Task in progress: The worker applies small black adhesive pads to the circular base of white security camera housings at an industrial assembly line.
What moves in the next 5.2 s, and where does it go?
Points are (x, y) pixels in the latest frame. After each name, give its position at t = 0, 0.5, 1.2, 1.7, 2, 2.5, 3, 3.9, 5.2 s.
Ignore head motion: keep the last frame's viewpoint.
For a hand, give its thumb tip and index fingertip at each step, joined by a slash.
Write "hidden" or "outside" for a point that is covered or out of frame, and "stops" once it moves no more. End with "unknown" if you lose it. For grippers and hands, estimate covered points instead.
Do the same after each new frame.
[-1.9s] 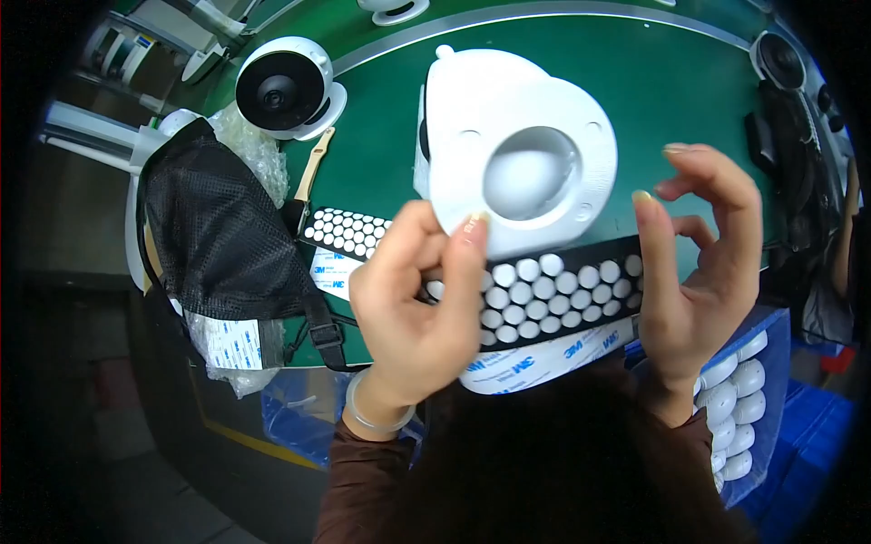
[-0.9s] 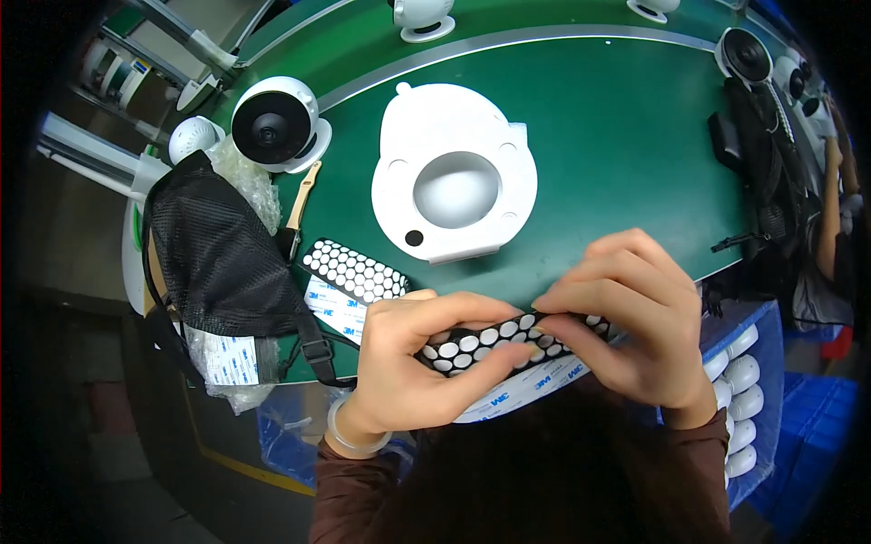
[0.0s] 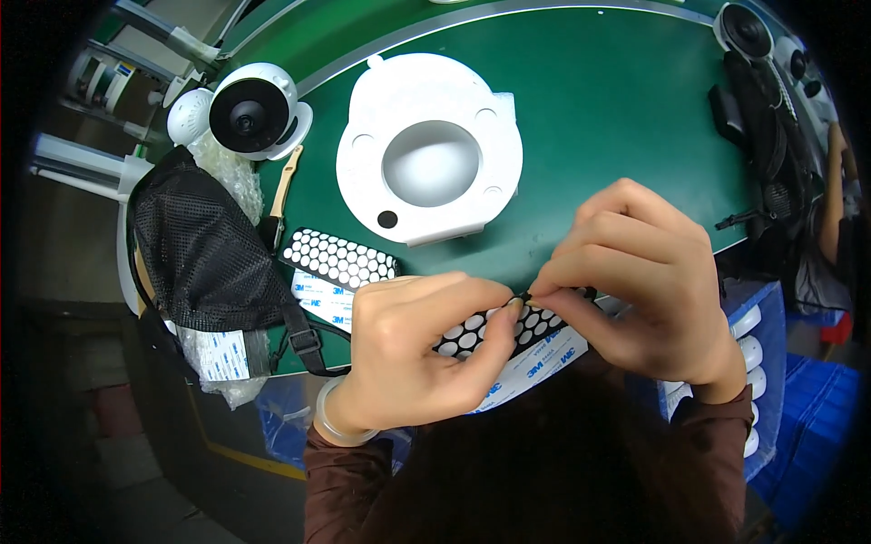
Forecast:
sheet of adhesive pads: (517, 340) (496, 331) (477, 328) (458, 297) (458, 294) (454, 299) (447, 299) (499, 358) (455, 291)
small black adhesive pad: hidden hidden hidden (505, 197) (498, 198) (488, 197) stops
left hand: (497, 310)/(497, 307) (482, 297)/(478, 293) (465, 295)/(464, 288) (428, 270)/(425, 254) (429, 268)/(426, 252) (422, 269)/(420, 254) (410, 281)/(407, 266) (480, 326)/(480, 315) (424, 254)/(425, 237)
right hand: (564, 301)/(557, 284) (539, 288)/(532, 269) (529, 295)/(512, 277) (533, 199)/(533, 185) (526, 199)/(530, 189) (532, 194)/(540, 192) (524, 181)/(513, 171) (555, 319)/(542, 294) (515, 117)/(524, 117)

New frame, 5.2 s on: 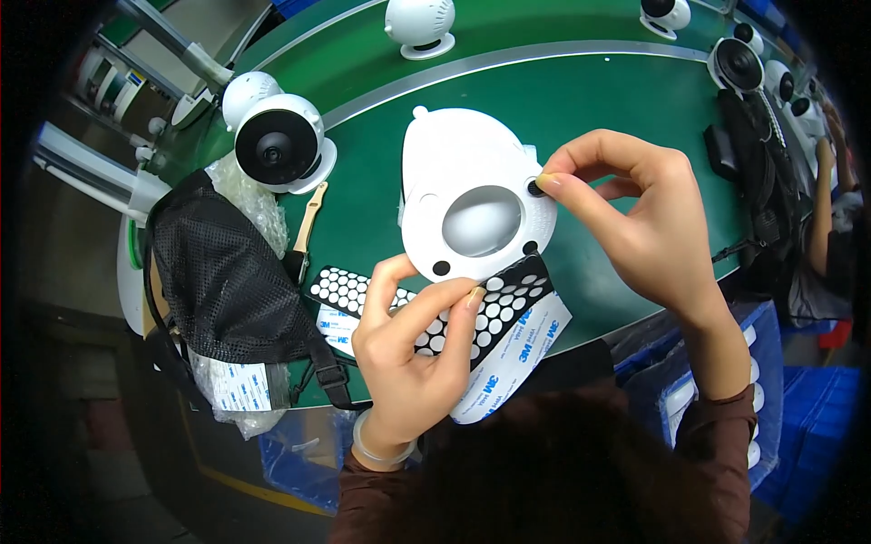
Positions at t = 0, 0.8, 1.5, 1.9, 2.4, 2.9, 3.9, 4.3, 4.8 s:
white security camera: (476, 196) (477, 199) (477, 199) (477, 199) (477, 199) (459, 179) (429, 201) (423, 182) (338, 13)
sheet of adhesive pads: (493, 330) (456, 353) (523, 380) (498, 377) (477, 374) (487, 326) (482, 333) (462, 323) (435, 353)
small black adhesive pad: (536, 188) (522, 184) (522, 184) (522, 184) (522, 184) (522, 184) (522, 184) (532, 155) hidden
small black adhesive pad: hidden hidden hidden hidden hidden (460, 227) (443, 204) hidden hidden
left hand: (464, 297)/(467, 282) (403, 341)/(407, 321) (509, 343)/(507, 331) (464, 333)/(458, 325) (432, 307)/(428, 307) (461, 292)/(455, 281) (470, 296)/(462, 284) (440, 283)/(432, 270) (417, 342)/(417, 333)
right hand: (553, 179)/(558, 177) (594, 194)/(595, 162) (581, 329)/(567, 310) (534, 321)/(545, 313) (526, 315)/(535, 303) (505, 215)/(500, 204) (481, 189)/(484, 183) (423, 141)/(441, 157) (372, 42)/(367, 40)

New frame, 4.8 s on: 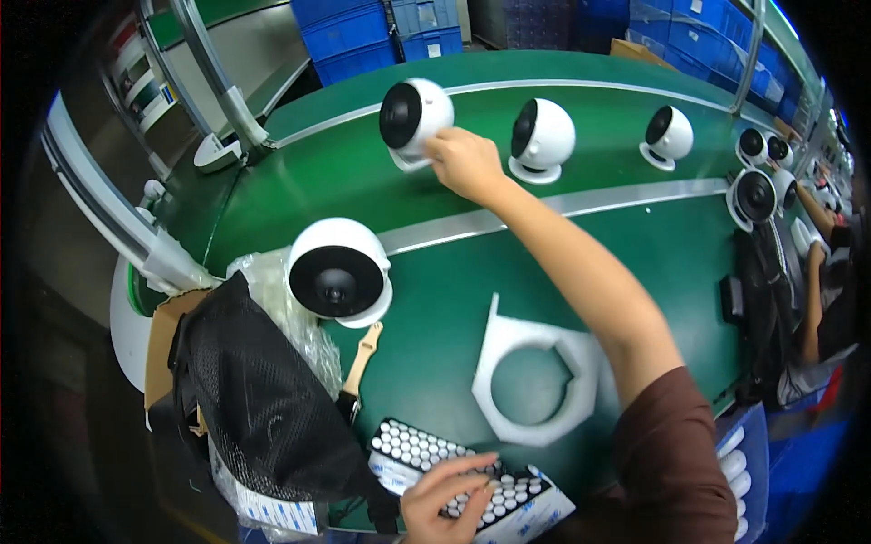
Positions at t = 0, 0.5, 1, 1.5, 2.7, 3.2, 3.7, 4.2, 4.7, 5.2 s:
white security camera: (415, 121) (475, 128) (654, 255) stops
white security camera: (542, 139) (542, 139) (593, 130) (570, 394) (560, 386) (560, 386) (560, 386) (575, 384) stops
sheet of adhesive pads: (501, 496) (475, 460) (498, 485) (532, 494) (561, 510) (576, 510) (553, 502) (550, 484) stops
left hand: (485, 487)/(486, 481) (500, 486)/(497, 478) (490, 472)/(490, 463) (525, 470)/(524, 463) (565, 491)/(565, 481) (574, 482)/(574, 479) (549, 477)/(546, 472) (547, 457)/(546, 452) stops
right hand: (439, 159)/(434, 155) (507, 172)/(485, 173) (581, 147)/(605, 94) (531, 348)/(558, 319) (598, 480)/(599, 465) (614, 473)/(618, 471) (619, 474)/(623, 475) (577, 430)/(579, 421) stops

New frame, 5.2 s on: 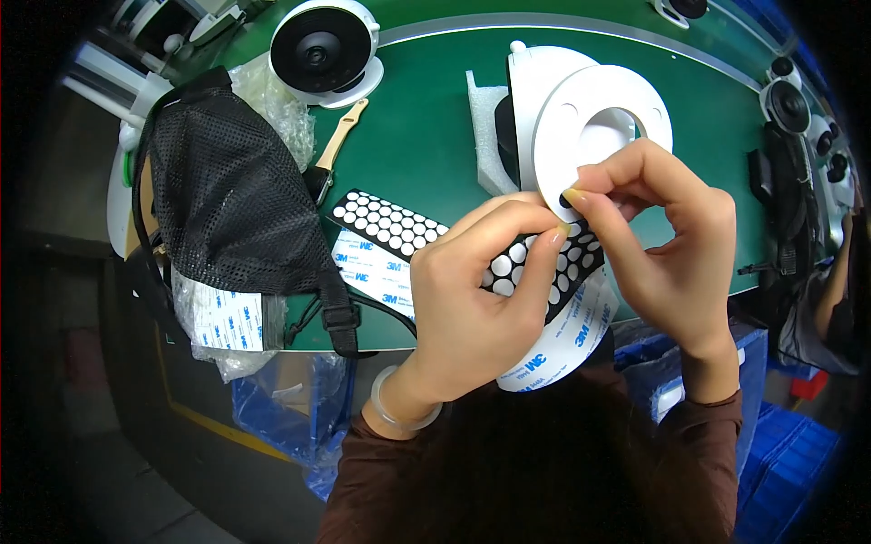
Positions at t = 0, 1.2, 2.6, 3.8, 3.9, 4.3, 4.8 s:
white security camera: (585, 129) (590, 146) stops
sheet of adhesive pads: (555, 286) (532, 286) (573, 368) (576, 361) (574, 356) stops
left hand: (552, 235)/(551, 226) (380, 208)/(345, 200) (530, 397)/(564, 369) (533, 334)/(534, 320) (550, 328)/(559, 305) (517, 314)/(524, 306) (511, 331)/(536, 308)
right hand: (590, 194)/(593, 185) (691, 310)/(691, 299) (584, 393)/(561, 342) (585, 345)/(581, 324) (583, 340)/(577, 323) (576, 324)/(600, 296) (577, 327)/(593, 313)

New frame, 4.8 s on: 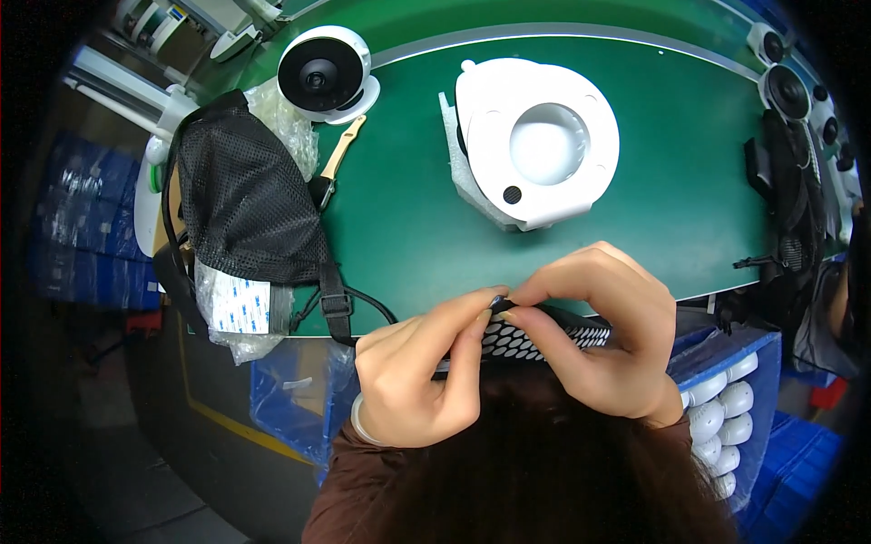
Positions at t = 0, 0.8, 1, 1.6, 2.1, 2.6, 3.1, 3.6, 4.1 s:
sheet of adhesive pads: (520, 337) (527, 308) (535, 300) (533, 300) (533, 297) (524, 326) (525, 330) (528, 334) (507, 315)
small black adhesive pad: (502, 305) (613, 174) (605, 176) (596, 176) stops
left hand: (467, 313)/(485, 291) (482, 249)/(494, 236) (489, 238)/(499, 224) (489, 238)/(495, 223) (491, 236)/(497, 221) (464, 286)/(485, 275) (478, 307)/(477, 294) (487, 315)/(489, 305) (476, 290)/(476, 278)
right hand: (529, 310)/(536, 294) (630, 176)/(626, 172) (624, 174)/(623, 174) (615, 175)/(618, 176) (612, 178)/(620, 179) (591, 276)/(583, 250) (533, 315)/(546, 291) (541, 315)/(551, 298) (547, 324)/(559, 310)

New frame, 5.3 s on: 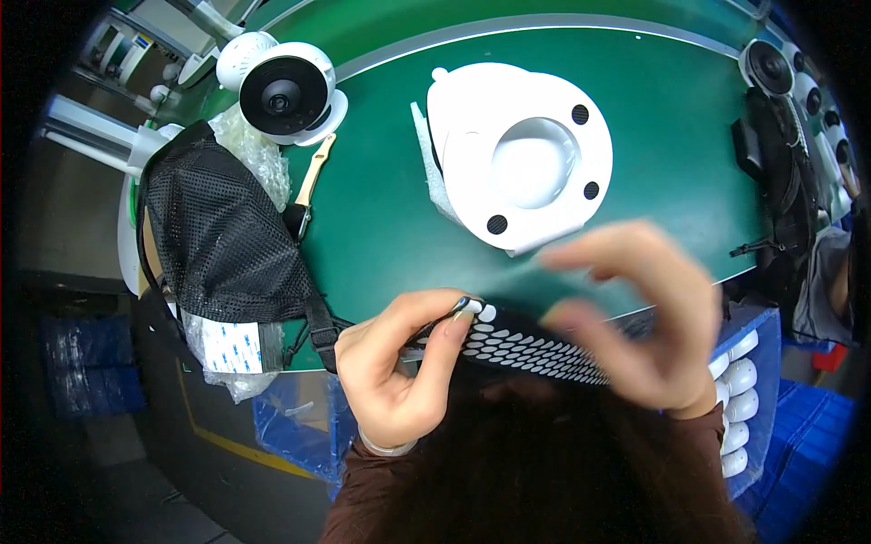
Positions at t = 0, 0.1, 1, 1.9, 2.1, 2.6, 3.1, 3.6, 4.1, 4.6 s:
white security camera: (520, 155) (520, 155) (520, 155) (508, 135) (507, 138) (499, 138) (572, 78) outside outside outside
sheet of adhesive pads: (514, 345) (508, 346) (484, 346) (525, 315) (522, 314) (520, 311) (509, 319) (486, 329) (470, 327) (470, 334)
small black adhesive pad: (591, 190) (591, 190) (591, 190) (591, 190) (591, 190) (591, 190) (635, 146) hidden hidden hidden
small black adhesive pad: (580, 114) (580, 114) (580, 114) (580, 114) (580, 114) (630, 95) (671, 81) hidden hidden hidden
left hand: (458, 313)/(459, 298) (457, 316)/(461, 301) (439, 292)/(433, 287) (488, 252)/(477, 231) (486, 250)/(475, 229) (490, 249)/(479, 228) (452, 275)/(452, 256) (434, 295)/(439, 281) (427, 303)/(436, 294) (429, 303)/(434, 289)
right hand: (588, 280)/(592, 241) (539, 326)/(542, 297) (523, 309)/(537, 300) (521, 144)/(522, 132) (519, 138)/(521, 129) (513, 137)/(526, 135) (553, 14)/(563, 30) outside (598, 19)/(598, 20) outside

